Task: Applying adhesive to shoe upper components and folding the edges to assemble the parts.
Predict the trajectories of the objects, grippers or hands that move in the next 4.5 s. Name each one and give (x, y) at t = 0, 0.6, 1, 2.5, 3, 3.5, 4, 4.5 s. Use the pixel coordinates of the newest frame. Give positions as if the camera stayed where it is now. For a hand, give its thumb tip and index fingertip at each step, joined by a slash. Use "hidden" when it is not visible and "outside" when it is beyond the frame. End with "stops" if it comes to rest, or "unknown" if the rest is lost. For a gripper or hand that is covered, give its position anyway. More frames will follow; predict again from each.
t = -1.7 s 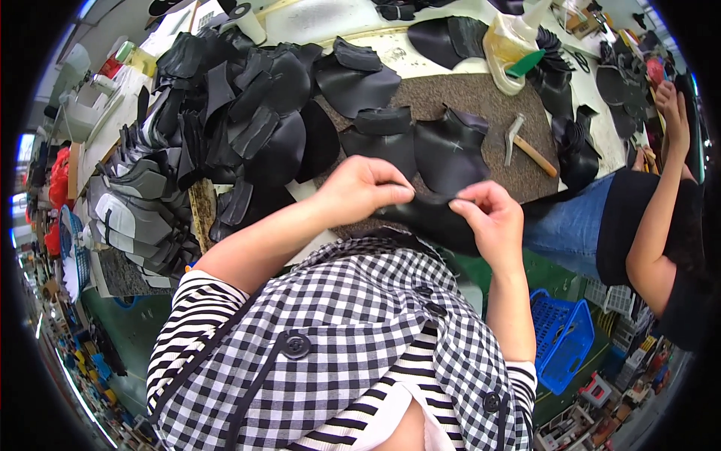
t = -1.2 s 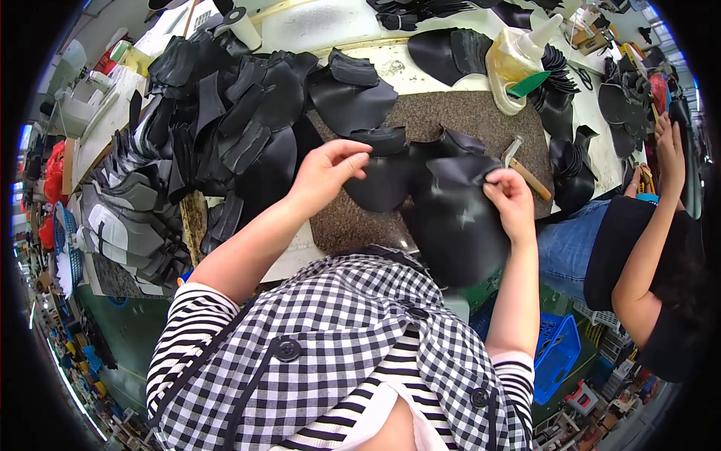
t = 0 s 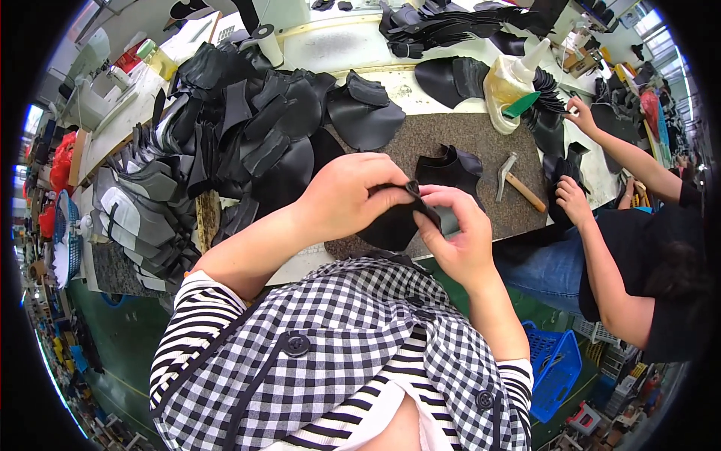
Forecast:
black leather shoe upper piece: (400, 216) (425, 243) (431, 241) (432, 248) (425, 253) (429, 245) (419, 236) (412, 232)
left hand: (404, 206)/(405, 189) (424, 242)/(425, 228) (426, 242)/(423, 229) (387, 234)/(410, 229) (398, 251)/(413, 240) (400, 243)/(413, 235) (410, 246)/(408, 237) (415, 248)/(409, 232)
right hand: (421, 216)/(426, 201) (437, 244)/(450, 230) (433, 242)/(447, 231) (443, 254)/(448, 230) (440, 256)/(451, 244) (430, 248)/(453, 214) (427, 250)/(438, 238) (431, 241)/(436, 239)

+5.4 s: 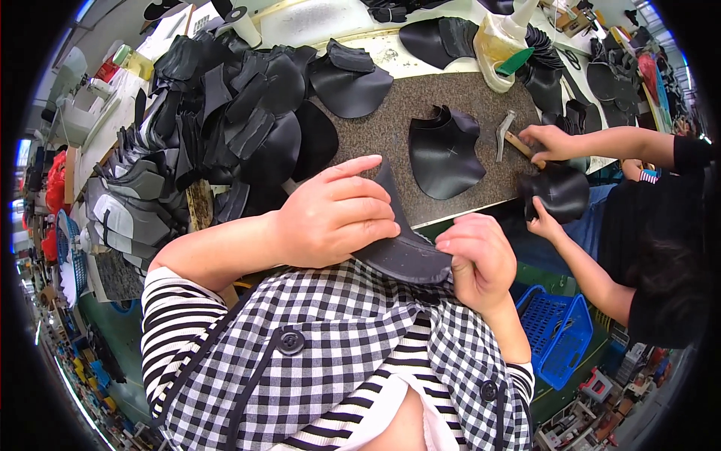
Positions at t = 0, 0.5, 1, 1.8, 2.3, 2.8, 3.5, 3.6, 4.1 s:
black leather shoe upper piece: (403, 246) (405, 279) (424, 183) (412, 204) (410, 175) (434, 204) (425, 218) stops
left hand: (371, 240)/(397, 226) (350, 272)/(372, 257) (392, 205)/(420, 186) (392, 195)/(393, 181) (391, 187)/(395, 159) (378, 224)/(419, 206) (396, 208)/(398, 201) (402, 209)/(399, 202) (419, 207)/(400, 206)
right hand: (440, 255)/(442, 242) (434, 280)/(436, 269) (431, 182)/(446, 155) (426, 202)/(432, 186) (434, 191)/(447, 177) (441, 205)/(432, 198) (417, 221)/(425, 209) (419, 219)/(424, 206) (423, 211)/(413, 204)

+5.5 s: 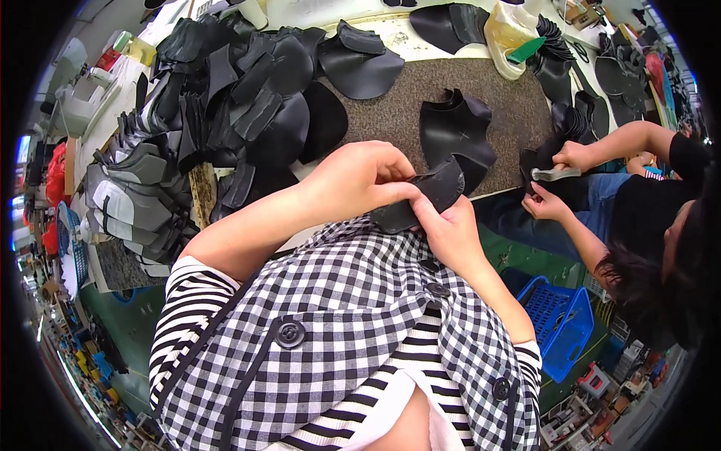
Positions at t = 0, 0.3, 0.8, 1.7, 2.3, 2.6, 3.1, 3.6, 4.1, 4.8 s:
black leather shoe upper piece: (428, 192) (431, 191) (434, 202) (433, 204) (445, 207) (441, 224) (438, 233) (431, 238) (431, 235) (450, 173)
left hand: (411, 183)/(408, 178) (400, 194)/(399, 186) (413, 197)/(416, 189) (416, 197)/(417, 193) (409, 219)/(431, 184) (417, 219)/(423, 204) (420, 228)/(423, 213) (410, 222)/(423, 197) (413, 225)/(430, 213) (419, 177)/(441, 159)
right hand: (413, 194)/(409, 204) (414, 196)/(413, 207) (417, 206)/(413, 205) (424, 204)/(426, 209) (463, 209)/(466, 197) (459, 224)/(465, 212) (453, 230)/(467, 223) (451, 242)/(465, 234) (450, 230)/(465, 208) (455, 163)/(462, 150)

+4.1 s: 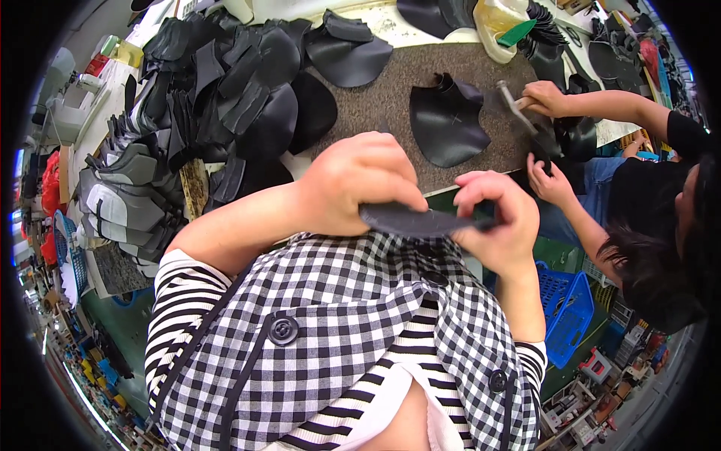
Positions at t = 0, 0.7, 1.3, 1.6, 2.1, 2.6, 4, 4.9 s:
black leather shoe upper piece: (422, 221) (442, 158) (429, 169) (423, 174) (425, 182) (428, 178) (426, 164) (447, 124)
left hand: (403, 212)/(420, 198) (409, 163)/(431, 143) (403, 155)/(403, 146) (403, 160)/(401, 149) (393, 160)/(392, 142) (392, 151)/(390, 142) (404, 160)/(388, 119) (431, 131)/(427, 97)
right hand: (442, 216)/(457, 192) (446, 148)/(452, 135) (449, 170)/(453, 157) (442, 174)/(449, 161) (447, 174)/(451, 169) (444, 176)/(443, 165) (446, 175)/(448, 157) (465, 115)/(468, 110)

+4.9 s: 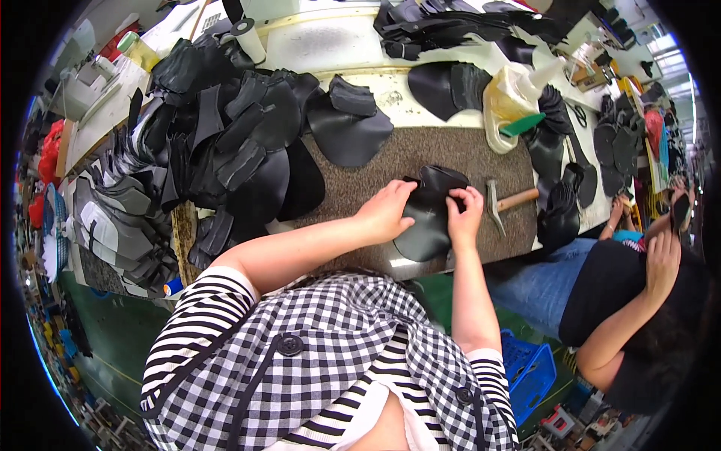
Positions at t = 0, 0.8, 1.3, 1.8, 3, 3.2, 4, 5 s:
stack of black leather uppers: (448, 89) (448, 89) (413, 99) (333, 236) (330, 261) (322, 266) (335, 219) (321, 237)
black leather shoe upper piece: hidden hidden hidden hidden (359, 252) (350, 255) (390, 310) (385, 303)
left hand: (412, 222)/(414, 187) (457, 92)/(486, 65) (394, 113)/(396, 47) (352, 198)/(345, 187) (354, 244)/(345, 238) (349, 223)/(345, 230) (316, 196)/(313, 187) (368, 292)/(372, 281)
right hand: (450, 200)/(454, 196) (455, 160)/(454, 160) (410, 225)/(407, 217) (346, 228)/(353, 197) (357, 257)/(370, 221) (347, 271)/(356, 241) (409, 289)/(411, 270) (385, 306)/(397, 298)

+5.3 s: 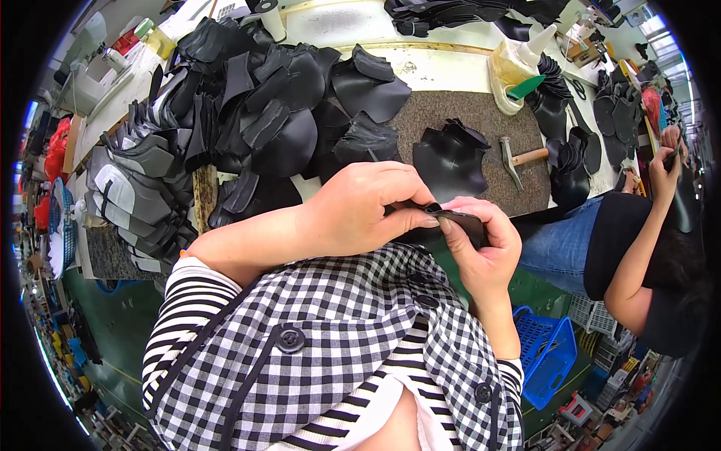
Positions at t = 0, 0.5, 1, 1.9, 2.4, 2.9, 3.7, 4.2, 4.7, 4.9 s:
black leather shoe upper piece: (442, 222) (441, 221) (430, 237) (431, 243) (430, 237) (450, 225) (434, 223) (426, 213) (427, 199) (428, 196)
left hand: (427, 223)/(424, 206) (426, 221)/(422, 207) (405, 221)/(420, 205) (407, 224)/(421, 210) (409, 235)/(421, 217) (415, 214)/(425, 207) (423, 218)/(422, 211) (418, 213)/(418, 204) (431, 214)/(424, 202) (433, 212)/(425, 201)
right hand: (438, 225)/(453, 212) (438, 223)/(457, 214) (435, 240)/(446, 221) (431, 239)/(441, 221) (441, 234)/(455, 221) (431, 218)/(464, 175) (445, 224)/(454, 209) (440, 222)/(450, 213) stops

